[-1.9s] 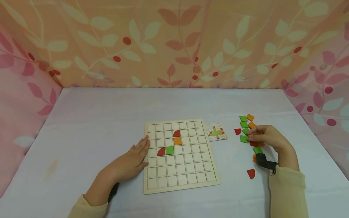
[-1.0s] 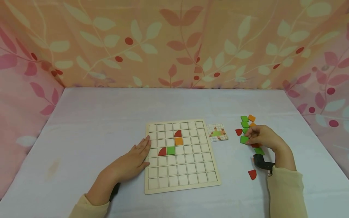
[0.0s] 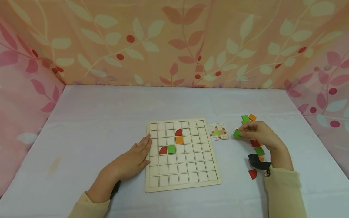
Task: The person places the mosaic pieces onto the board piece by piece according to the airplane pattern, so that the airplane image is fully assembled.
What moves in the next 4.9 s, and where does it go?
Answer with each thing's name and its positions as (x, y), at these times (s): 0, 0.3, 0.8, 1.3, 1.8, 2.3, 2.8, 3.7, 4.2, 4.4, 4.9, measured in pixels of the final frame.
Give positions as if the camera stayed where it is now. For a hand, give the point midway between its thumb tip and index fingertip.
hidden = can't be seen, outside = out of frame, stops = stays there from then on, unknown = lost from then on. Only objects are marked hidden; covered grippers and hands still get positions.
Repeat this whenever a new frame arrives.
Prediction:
green square tile: (238, 134) (230, 131) (206, 135) (188, 143) (181, 149) stops
right hand: (239, 133) (230, 130) (206, 134) (188, 142) (181, 148) (180, 148) (181, 149) (185, 147) (200, 138) (222, 129) (250, 127)

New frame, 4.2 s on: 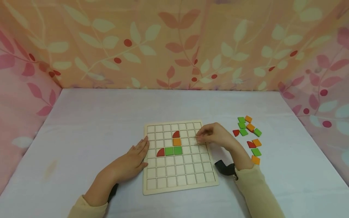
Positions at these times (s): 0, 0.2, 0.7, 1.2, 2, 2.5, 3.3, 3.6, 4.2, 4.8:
green square tile: (244, 132) (244, 132) (244, 132) (243, 131) (242, 132) (241, 133) (223, 127) (215, 130) (194, 141) (186, 148)
right hand: (197, 140) (218, 130) (246, 128) (246, 129) (243, 132) (243, 132) (225, 126) (216, 129) (195, 140) (187, 147)

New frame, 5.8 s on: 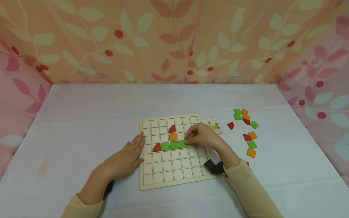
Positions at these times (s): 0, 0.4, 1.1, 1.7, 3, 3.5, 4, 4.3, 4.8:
orange square tile: (246, 117) (246, 117) (246, 117) hidden (247, 117) (247, 114) (238, 112) (230, 114) (214, 121)
right hand: (185, 142) (192, 139) (221, 127) (243, 119) (250, 117) (250, 113) (242, 111) (234, 112) (218, 119)

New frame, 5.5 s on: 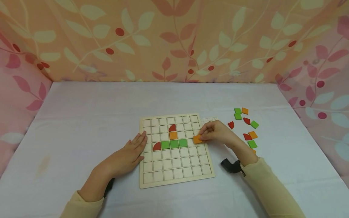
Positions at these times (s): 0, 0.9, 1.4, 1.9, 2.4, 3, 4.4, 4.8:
right hand: (199, 137) (194, 141) (199, 139) (198, 140) (230, 128) (255, 130) (252, 134) (250, 130)

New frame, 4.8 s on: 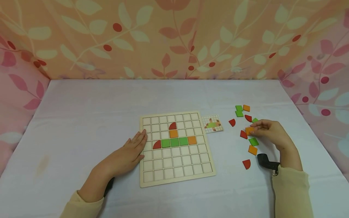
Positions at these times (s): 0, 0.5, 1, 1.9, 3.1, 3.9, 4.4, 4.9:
orange square tile: (250, 131) (244, 128) (232, 129) (202, 138) stops
right hand: (252, 128) (246, 126) (233, 127) (203, 136) (205, 136) (232, 118) (233, 119) (232, 123)

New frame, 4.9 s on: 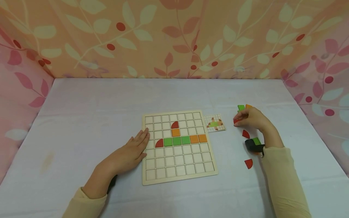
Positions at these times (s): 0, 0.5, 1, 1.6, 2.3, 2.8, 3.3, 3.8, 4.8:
red quarter-circle tile: (236, 121) (237, 123) (230, 123) (213, 125) (200, 130) (202, 125) (210, 116) (203, 126) (202, 130)
right hand: (234, 122) (237, 122) (230, 122) (214, 124) (201, 129) (202, 123) (210, 113) (204, 125) (202, 127)

